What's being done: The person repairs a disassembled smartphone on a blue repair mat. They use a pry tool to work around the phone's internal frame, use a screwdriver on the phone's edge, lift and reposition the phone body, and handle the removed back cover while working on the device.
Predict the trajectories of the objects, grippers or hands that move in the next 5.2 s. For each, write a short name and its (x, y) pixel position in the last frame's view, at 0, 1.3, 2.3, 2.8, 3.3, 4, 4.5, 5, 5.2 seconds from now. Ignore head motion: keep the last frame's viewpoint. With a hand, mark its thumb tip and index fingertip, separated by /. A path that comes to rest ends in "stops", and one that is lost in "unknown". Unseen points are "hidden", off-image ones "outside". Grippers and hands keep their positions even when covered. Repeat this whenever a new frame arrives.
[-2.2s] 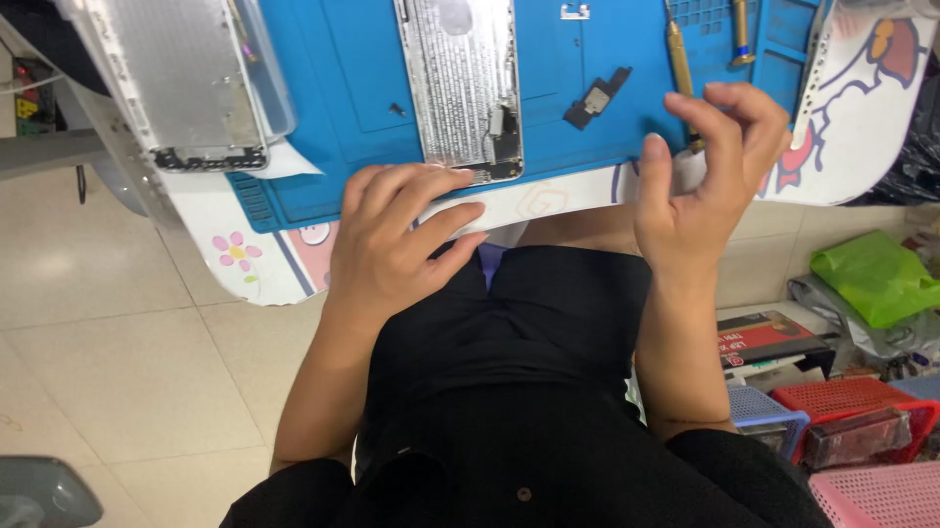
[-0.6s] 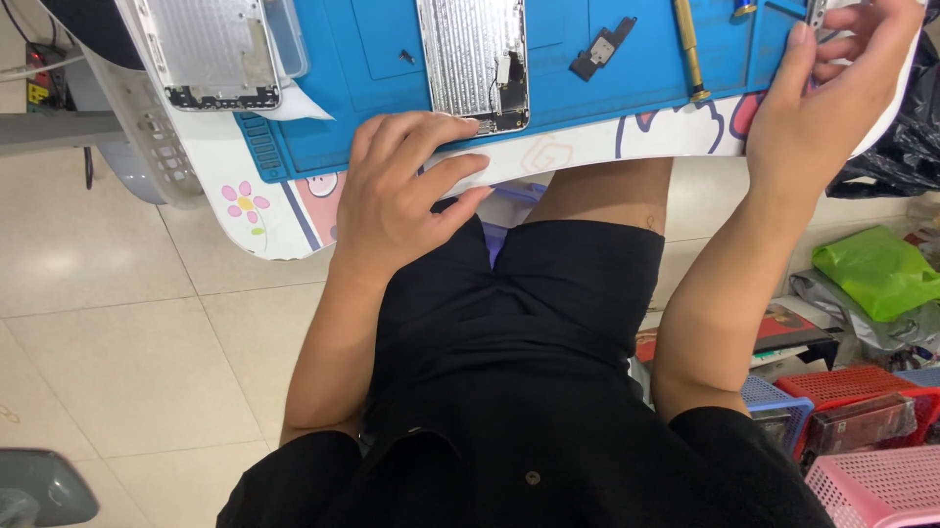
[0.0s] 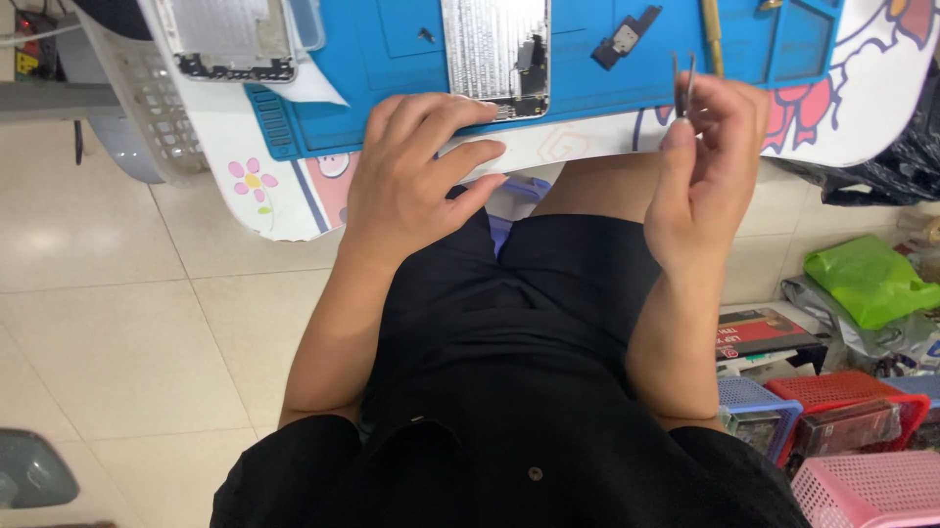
curved metal tweezers: (683, 94) (559, 122) (559, 124) (559, 124) (557, 119) stops
thin black cable with grey tab: (524, 54) (524, 54) (509, 70) (501, 71) (491, 66) stops
left hand: (502, 179)/(494, 154) (482, 182)/(480, 156) (482, 178)/(482, 145) stops
right hand: (682, 125)/(690, 91) (554, 124)/(548, 101) (549, 129)/(552, 106) (553, 130)/(555, 117) (547, 120)/(552, 112) (549, 121)/(551, 106) (550, 120)/(553, 115) (550, 119)/(556, 114) (550, 119)/(554, 106)

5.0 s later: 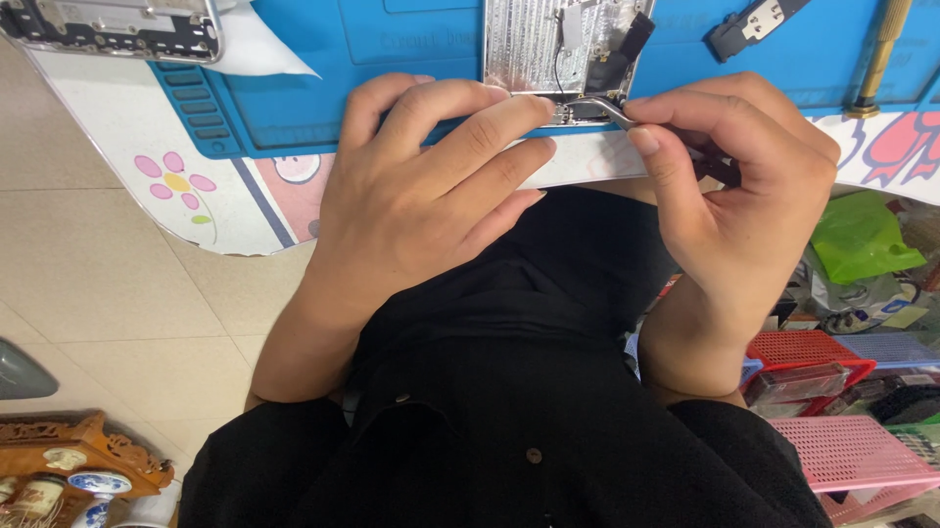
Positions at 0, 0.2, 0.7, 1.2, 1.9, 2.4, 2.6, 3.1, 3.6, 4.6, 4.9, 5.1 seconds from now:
curved metal tweezers: (661, 133) (662, 135) (662, 140) (680, 130) (921, 111) outside outside stops
gold precision screwdriver: (884, 41) (884, 41) (884, 41) (884, 41) (884, 41) (884, 41) (884, 41) outside (864, 205) (648, 108) stops
thin black cable with grey tab: (571, 28) (572, 28) (571, 32) (583, 21) outside stops
left hand: (527, 194)/(533, 154) (522, 192)/(527, 157) (523, 188)/(529, 159) (530, 198)/(535, 170) (532, 198)/(530, 176) (528, 201)/(533, 178) (528, 200)/(528, 180) (523, 199)/(525, 181) (516, 160)/(503, 94) (502, 134)/(506, 49) (495, 141)/(502, 63) (495, 139)/(501, 65)
right hand: (637, 121)/(648, 118) (636, 121)/(649, 105) (635, 124)/(646, 109) (663, 116)/(672, 108) (902, 127)/outside (908, 116)/outside (825, 96)/outside outside (929, 222)/(881, 164) (603, 140)/(596, 76) (599, 138)/(600, 71) (605, 141)/(602, 68)

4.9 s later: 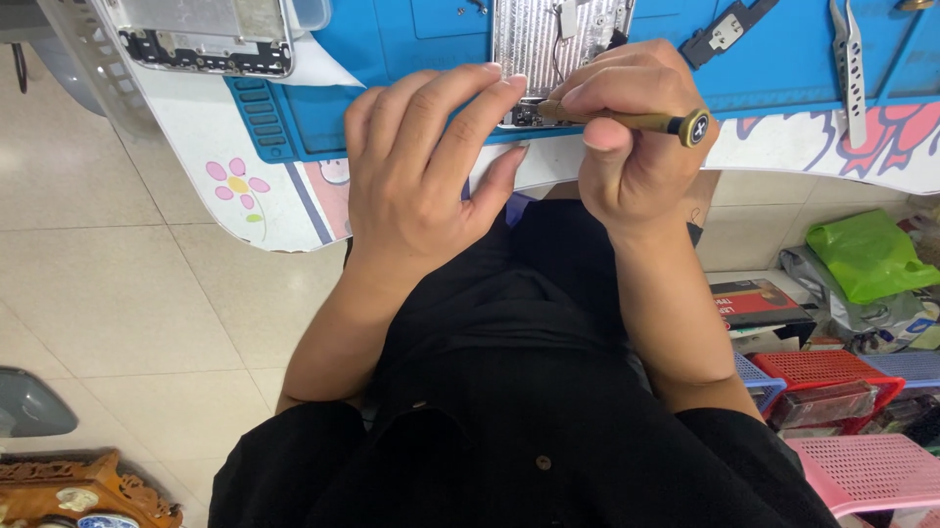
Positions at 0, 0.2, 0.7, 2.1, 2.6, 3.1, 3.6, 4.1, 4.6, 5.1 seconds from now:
gold precision screwdriver: (620, 119) (620, 119) (598, 119) hidden (550, 143) (578, 132) (604, 123) (653, 106) (631, 108) (630, 115)
silver phone body frame: (558, 37) (558, 37) (558, 37) (558, 37) (558, 37) (558, 37) (558, 37) (558, 37) (549, 110) (549, 120)
left hand: (502, 155)/(508, 90) (502, 153)/(507, 92) (505, 150)/(508, 88) (495, 162)/(496, 110) (495, 161)/(495, 107) (496, 158)/(495, 110) stops
right hand: (585, 139)/(584, 93) (590, 142)/(586, 91) (556, 128)/(567, 117) unknown

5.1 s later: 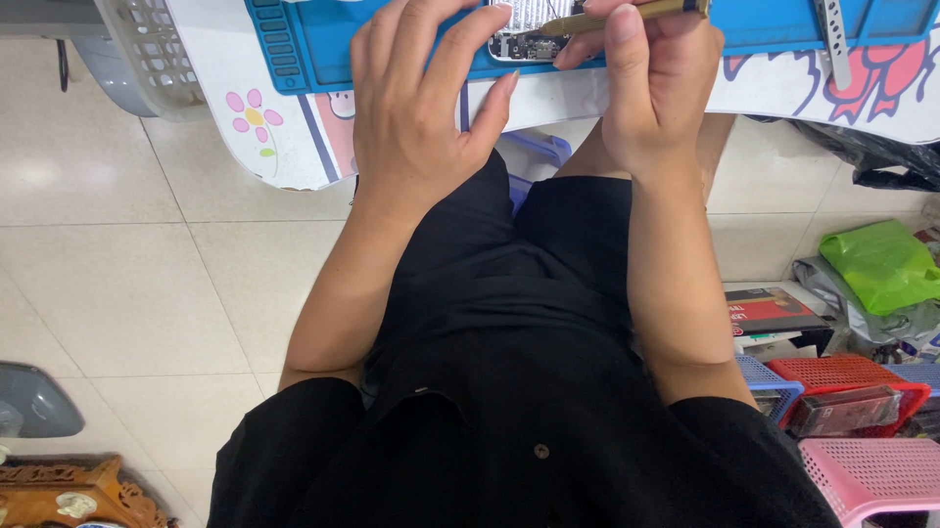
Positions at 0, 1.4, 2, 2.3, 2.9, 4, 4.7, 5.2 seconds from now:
gold precision screwdriver: (609, 18) (624, 29) (638, 11) (639, 4) (635, 16) (587, 38) (559, 30) outside
silver phone body frame: (535, 18) outside stops
left hand: (498, 82)/(493, 22) (498, 67)/(494, 58) (465, 27)/(446, 33) outside outside (493, 87)/(485, 34) (486, 87)/(483, 43) (480, 88)/(477, 45)
right hand: (626, 16)/(596, 9) (644, 30)/(619, 26) (657, 11)/(640, 0) outside (643, 10)/(632, 3) (565, 43)/(561, 28) (540, 21)/(543, 15) (502, 8)/(509, 8)

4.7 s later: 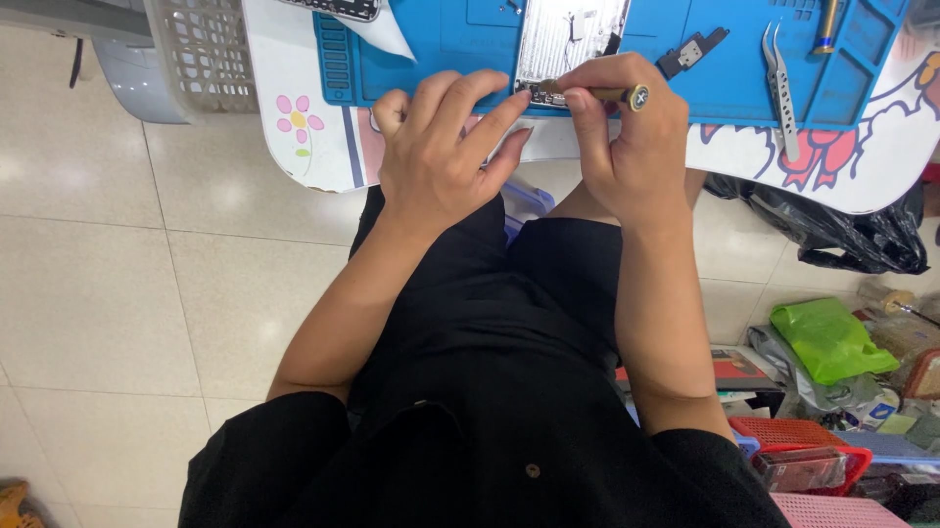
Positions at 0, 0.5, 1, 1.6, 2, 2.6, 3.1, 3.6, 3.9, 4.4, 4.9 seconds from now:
gold precision screwdriver: (590, 92) (577, 67) (562, 69) (544, 72) (547, 71) (552, 70) (557, 69) (575, 79) (581, 86) (612, 77) (646, 9)
right hand: (576, 84)/(579, 79) (554, 71)/(560, 71) (534, 62)/(541, 55) (545, 88)/(549, 40) unknown

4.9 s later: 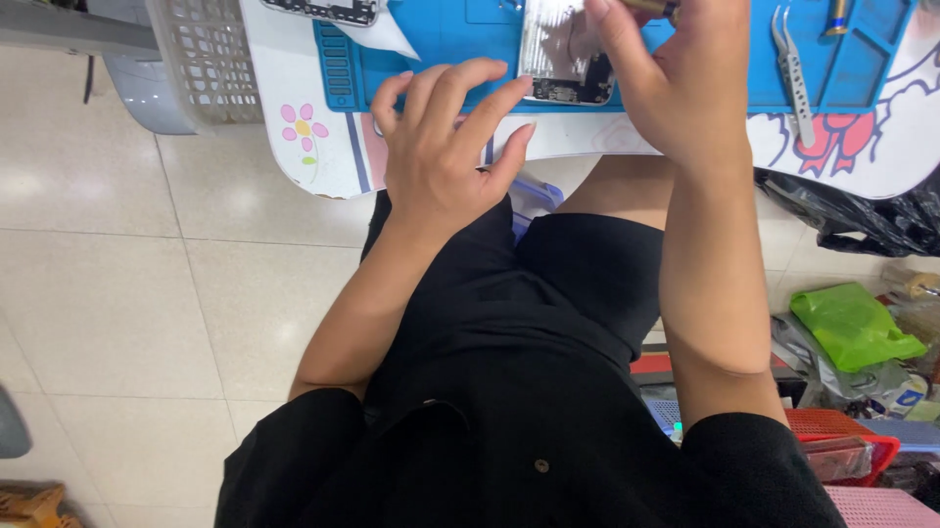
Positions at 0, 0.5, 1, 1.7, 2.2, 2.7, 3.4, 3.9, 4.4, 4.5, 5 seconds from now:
gold precision screwdriver: (646, 6) outside outside (652, 4) (665, 13) (671, 24) (688, 68) (664, 76) (673, 80) (687, 82) (684, 80)
silver phone body frame: (566, 38) (558, 33) (559, 35) (559, 39) (567, 43) (575, 48) (584, 46) (582, 57) (579, 61) stops
left hand: (528, 124)/(523, 82) (516, 53)/outside (518, 15)/outside unknown
right hand: (607, 11)/(619, 9) outside outside outside/(598, 16) (619, 7)/(639, 1) (703, 11)/(691, 9) (717, 66)/(679, 61) (683, 79)/(654, 67) (696, 83)/(665, 72) (711, 89)/(682, 76) (697, 82)/(670, 76)

